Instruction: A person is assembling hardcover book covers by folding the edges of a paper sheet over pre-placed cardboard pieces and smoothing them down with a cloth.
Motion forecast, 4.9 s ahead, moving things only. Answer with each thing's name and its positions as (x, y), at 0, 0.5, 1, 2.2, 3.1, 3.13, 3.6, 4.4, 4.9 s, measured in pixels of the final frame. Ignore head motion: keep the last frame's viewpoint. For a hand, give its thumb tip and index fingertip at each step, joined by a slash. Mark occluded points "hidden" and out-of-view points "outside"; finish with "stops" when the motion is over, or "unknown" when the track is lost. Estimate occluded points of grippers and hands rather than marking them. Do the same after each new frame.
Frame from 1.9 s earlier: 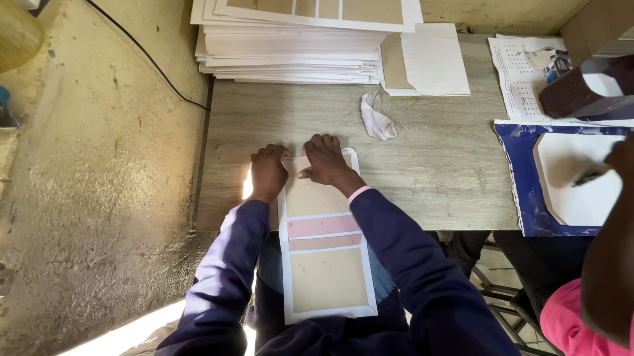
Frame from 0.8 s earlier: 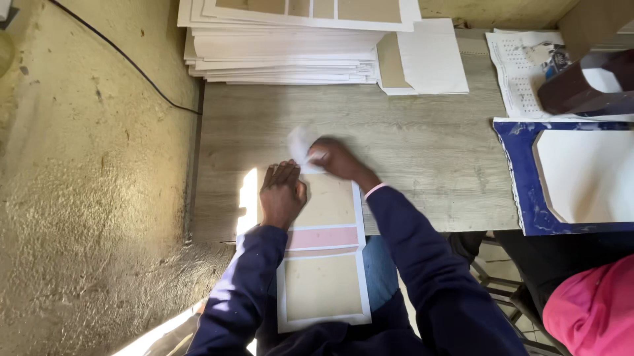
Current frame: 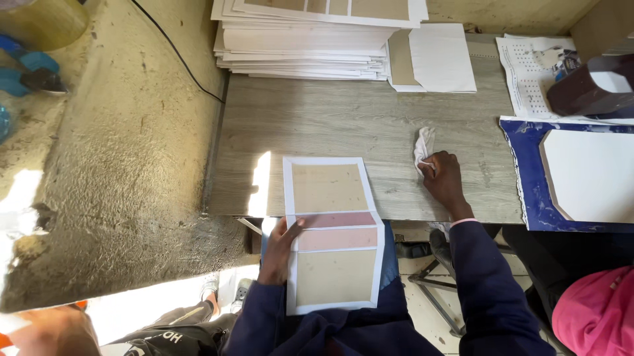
white book cover with pink spine strips: (333, 233) (340, 95) (332, 162) (329, 160) (362, 160) (363, 160) (367, 168) (361, 164) (372, 159)
crumpled white cloth: (424, 149) (431, 155) (371, 159) (359, 165) (369, 175) (370, 179) (365, 138) (445, 171) (337, 132)
left hand: (304, 220)/(299, 212) (348, 162)/(362, 112) (328, 162)/(315, 141) (311, 155)/(298, 134) (331, 153)/(309, 134) (332, 154)/(310, 135) (329, 154)/(311, 136) (321, 153)/(309, 136) (384, 184)/(373, 157)
right hand: (418, 163)/(424, 163) (437, 159)/(439, 161) (354, 182)/(357, 178) (334, 179)/(338, 180) (348, 191)/(349, 191) (348, 196)/(350, 197) (347, 141)/(351, 145) (416, 172)/(422, 175) (334, 144)/(334, 140)

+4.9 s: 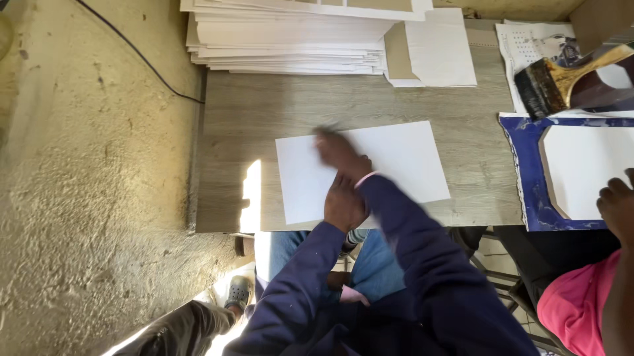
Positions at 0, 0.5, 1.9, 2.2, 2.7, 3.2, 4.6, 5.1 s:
white book cover with pink spine strips: (367, 166) (353, 172) (354, 167) (349, 168) (355, 167) (354, 164) hidden hidden
crumpled white cloth: (327, 133) (436, 123) (355, 172) (446, 136) (441, 111) (319, 197) (254, 192) (255, 193)
left hand: (381, 194)/(368, 165) (301, 187)/(284, 164) (315, 194)/(301, 165) (314, 194)/(302, 165) (313, 194)/(303, 165) (312, 201)/(311, 180) (246, 189)/(238, 188) (247, 192)/(241, 190)
right hand: (324, 146)/(324, 142) (409, 135)/(419, 129) (344, 183)/(348, 182) (412, 139)/(424, 137) (410, 124)/(417, 124) (327, 213)/(317, 184) unknown

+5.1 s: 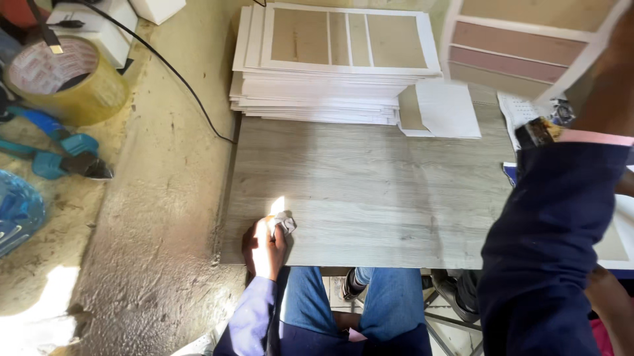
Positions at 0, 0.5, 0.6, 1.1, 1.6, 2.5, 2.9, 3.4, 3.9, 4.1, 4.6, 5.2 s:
white book cover with pink spine strips: hidden hidden (370, 29) (346, 48) stops
crumpled white cloth: (282, 222) (283, 222) (282, 219) (283, 219) (284, 223) (354, 162) stops
white book cover with pink and tan spine strips: (440, 109) (440, 109) (440, 109) (440, 109) (437, 106) (462, 232) (411, 286) (406, 269) (410, 280) (400, 268) (380, 262) (369, 231)
left hand: (278, 220)/(272, 218) (276, 221)/(272, 218) (274, 221)/(271, 216) (274, 220)/(274, 214) (278, 219)/(278, 217) (370, 203)/(350, 198) (365, 285)/(366, 274) (365, 273)/(381, 257) (349, 272)/(358, 260) (316, 256)/(319, 246) (303, 217)/(298, 209) (297, 193)/(303, 181)

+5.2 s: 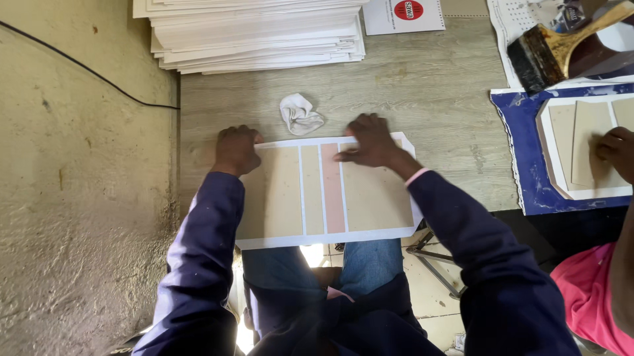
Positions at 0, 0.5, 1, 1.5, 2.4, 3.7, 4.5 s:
crumpled white cloth: (299, 115) (299, 115) (299, 115) (299, 115) (297, 111) (304, 90) (304, 90)
white book cover with pink and tan spine strips: (325, 190) (323, 193) (324, 193) (323, 195) (322, 193) (320, 229) (356, 219)
left hand: (254, 156)/(260, 143) (308, 169)/(314, 156) (306, 168)/(311, 155) (294, 162)/(290, 145) (279, 169)/(269, 146) (270, 243)/(259, 243) (281, 256)/(275, 248)
right hand: (337, 158)/(350, 135) (325, 164)/(331, 146) (322, 161)/(322, 148) (331, 172)/(345, 153) (312, 126)/(301, 105) (336, 189)/(339, 173) (422, 147)/(403, 145)

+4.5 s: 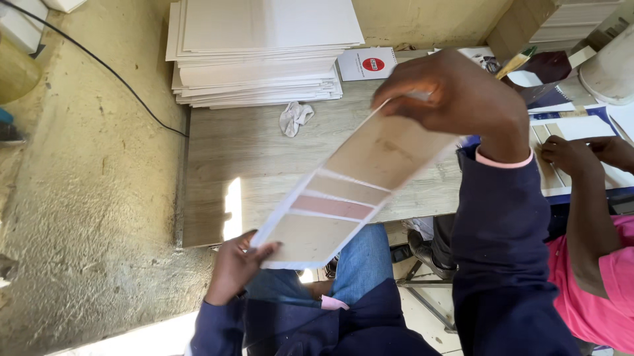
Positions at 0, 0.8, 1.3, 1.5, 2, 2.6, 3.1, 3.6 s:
crumpled white cloth: (294, 118) (294, 118) (294, 118) (294, 118) (294, 118) (294, 118) (285, 120) (332, 146)
white book cover with pink and tan spine strips: (342, 190) (306, 195) (302, 196) (302, 202) (303, 199) stops
left hand: (278, 244)/(272, 239) (297, 170)/(291, 156) (303, 180)/(295, 162) (300, 181)/(296, 167) (297, 180)/(296, 169) (265, 182)/(260, 169) stops
right hand: (381, 111)/(369, 109) (306, 176)/(313, 154) (306, 172)/(312, 166) (306, 175)/(311, 166) (308, 178)/(318, 166) (326, 175)/(339, 159) (293, 133)/(287, 122) (323, 153)/(327, 149)

